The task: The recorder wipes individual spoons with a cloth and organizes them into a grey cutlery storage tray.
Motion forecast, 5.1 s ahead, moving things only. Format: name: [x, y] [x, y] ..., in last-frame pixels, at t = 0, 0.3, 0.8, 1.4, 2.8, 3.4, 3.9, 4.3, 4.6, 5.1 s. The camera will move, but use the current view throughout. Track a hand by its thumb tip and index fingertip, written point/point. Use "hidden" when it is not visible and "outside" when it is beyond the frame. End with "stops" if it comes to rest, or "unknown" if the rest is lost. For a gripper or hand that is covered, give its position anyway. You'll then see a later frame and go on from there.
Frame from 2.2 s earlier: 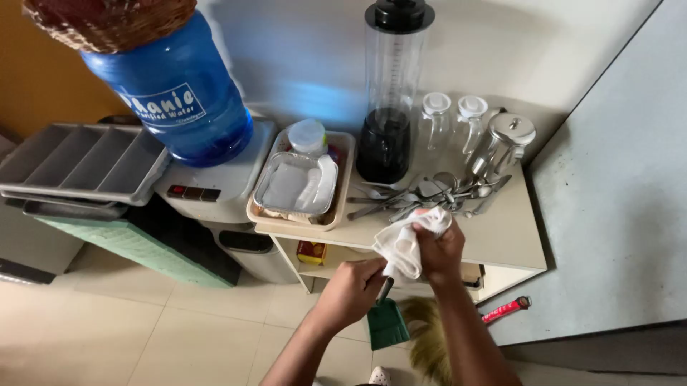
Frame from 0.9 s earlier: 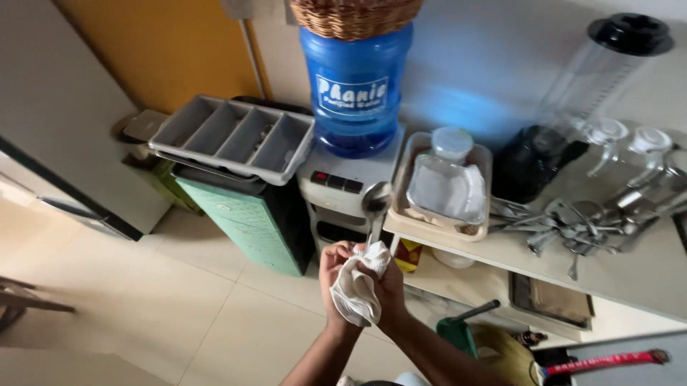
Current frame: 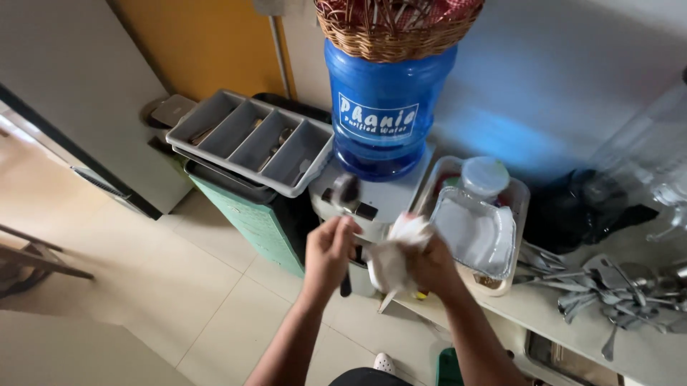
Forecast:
white cloth: [397, 252] [394, 225] [367, 227] [262, 220] [280, 133] [291, 122] [257, 128] [239, 139] [211, 169] [254, 239]
large metal spoon: [346, 227] [319, 237] [276, 251] [218, 272] hidden hidden hidden hidden [246, 144] [272, 181]
left hand: [348, 220]/[360, 234] [385, 250]/[392, 251] [359, 251]/[366, 252] [251, 237]/[252, 243] [262, 149]/[272, 161] [264, 136]/[264, 149] [219, 142]/[218, 154] [198, 152]/[200, 161] [211, 163]/[216, 166] [224, 184]/[244, 189]
right hand: [383, 260]/[380, 237] [394, 216]/[396, 191] [369, 210]/[367, 199] [271, 203]/[254, 191] [282, 118]/[285, 109] [294, 106]/[300, 99] [264, 110]/[278, 107] [247, 123]/[262, 120] [224, 154]/[240, 150] [285, 232]/[292, 214]

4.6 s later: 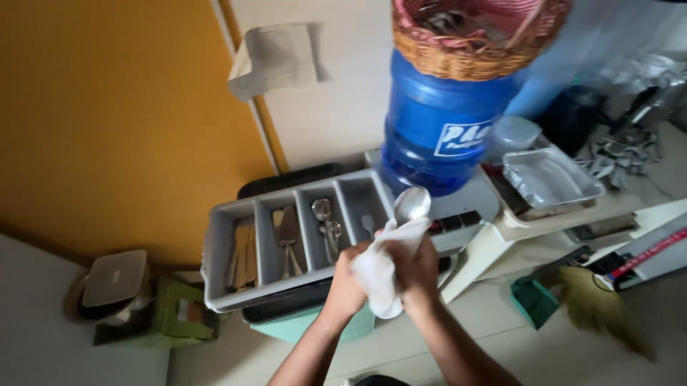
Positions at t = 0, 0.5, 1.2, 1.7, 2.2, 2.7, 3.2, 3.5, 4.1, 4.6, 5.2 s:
white cloth: [383, 268] [461, 300] [557, 273] [461, 270] [294, 299] [297, 274] [344, 251] [361, 223] [362, 233] [431, 255] [663, 323]
large metal spoon: [407, 218] [477, 233] [508, 266] [397, 268] [293, 270] [282, 243] [282, 194] [324, 206] [322, 220] [333, 209] hidden
left hand: [384, 262]/[386, 261] [483, 260]/[491, 252] [505, 280]/[517, 289] [442, 304]/[441, 307] [283, 280]/[291, 282] [276, 267]/[285, 253] [286, 200]/[297, 205] [330, 219]/[333, 216] [342, 250]/[336, 235] [398, 271]/[393, 235] [644, 334]/[647, 280]
right hand: [392, 243]/[393, 229] [495, 268]/[469, 252] [577, 268]/[586, 223] [462, 252]/[462, 246] [290, 296]/[295, 276] [294, 269]/[292, 262] [337, 246]/[333, 233] [359, 211]/[361, 200] [360, 220]/[361, 210] [436, 245]/[443, 225] [671, 313]/[686, 291]

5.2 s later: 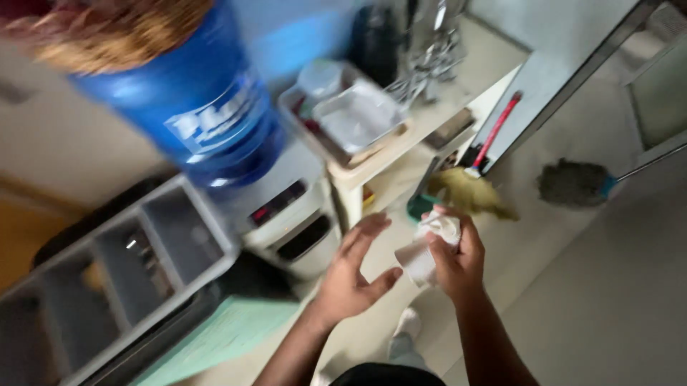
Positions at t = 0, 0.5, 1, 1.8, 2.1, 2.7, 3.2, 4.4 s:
white cloth: [428, 246] [526, 173] [531, 118] [495, 83] [489, 90] [492, 78] [529, 17] [481, 112]
small metal spoon: hidden hidden hidden hidden hidden [464, 100] [515, 24] hidden
left hand: [397, 274]/[388, 223] [502, 175]/[501, 146] [515, 100]/[513, 85] [480, 77]/[476, 73] [467, 98]/[464, 90] [463, 91]/[459, 89] [519, 30]/[518, 30] [486, 118]/[485, 117]
right hand: [432, 234]/[439, 210] [529, 164]/[537, 145] [538, 109]/[543, 93] [493, 79]/[490, 71] [487, 87]/[484, 80] [490, 73]/[486, 66] [535, 11]/outside [477, 107]/[459, 96]

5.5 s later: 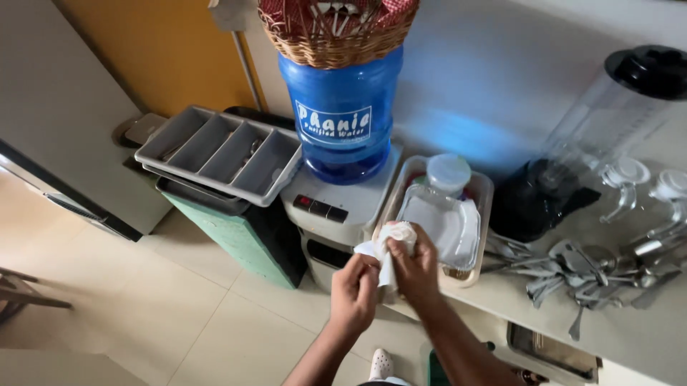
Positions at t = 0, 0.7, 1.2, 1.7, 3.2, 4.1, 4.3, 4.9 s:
white cloth: [386, 250] [371, 228] [307, 236] [280, 236] [242, 156] [205, 132] [192, 135] [201, 160]
small metal spoon: hidden [366, 212] [296, 211] [267, 230] [245, 134] [196, 120] [202, 125] [217, 141]
left hand: [370, 268]/[376, 270] [360, 221]/[358, 216] [293, 214]/[306, 213] [262, 234]/[267, 251] [238, 148]/[242, 163] [187, 130]/[192, 138] [173, 131]/[185, 132] [199, 138]/[203, 131]
right hand: [392, 240]/[389, 228] [369, 226]/[369, 214] [300, 236]/[306, 223] [282, 235]/[295, 211] [236, 146]/[241, 145] [212, 116]/[235, 110] [191, 125]/[216, 114] [211, 147]/[214, 141]

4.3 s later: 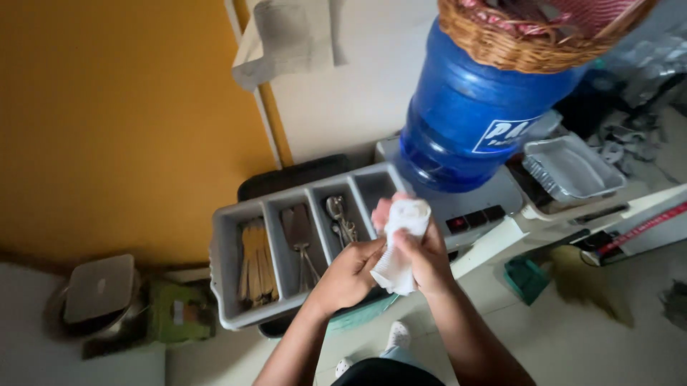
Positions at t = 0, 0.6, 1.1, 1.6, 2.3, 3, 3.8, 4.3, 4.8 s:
white cloth: [401, 244] [375, 267] [375, 273] [392, 246] [417, 252] outside outside outside outside
small metal spoon: [378, 226] [385, 232] [364, 219] [358, 241] hidden hidden hidden hidden hidden
left hand: [386, 256]/[399, 247] [360, 244]/[357, 233] [365, 211]/[372, 214] [363, 246]/[366, 238] [390, 247]/[389, 228] [676, 337]/[679, 315] outside outside outside
right hand: [400, 233]/[401, 200] [372, 244]/[368, 234] [375, 263]/[368, 256] [390, 228]/[389, 223] [417, 236]/[418, 224] [678, 328]/outside outside outside outside

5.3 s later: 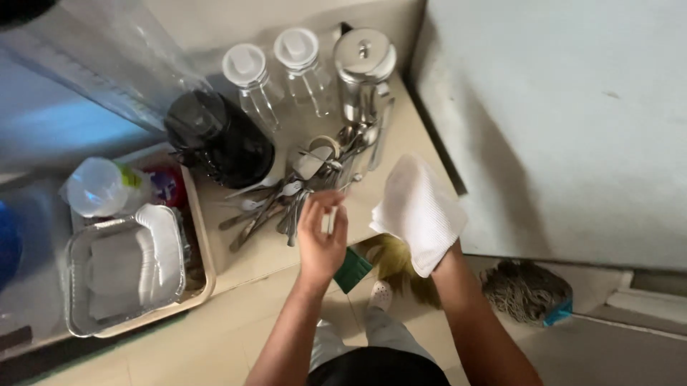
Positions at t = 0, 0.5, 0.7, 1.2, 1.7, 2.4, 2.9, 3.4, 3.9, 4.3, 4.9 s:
white cloth: [419, 212] [416, 191] [418, 191] [427, 177] [372, 202] [162, 355] outside outside outside outside outside
slender metal spoon: [331, 218] [343, 195] [348, 186] [360, 164] [351, 235] hidden hidden hidden hidden hidden hidden
left hand: [340, 209]/[343, 199] [347, 197]/[345, 185] [345, 200]/[348, 195] [360, 177]/[360, 176] [363, 248]/[357, 235] outside outside outside outside outside outside
right hand: [385, 206]/[399, 183] [378, 188]/[392, 174] [380, 183]/[389, 172] [393, 171]/[391, 163] [358, 203]/[360, 185] [166, 349]/[143, 327] outside outside outside outside outside

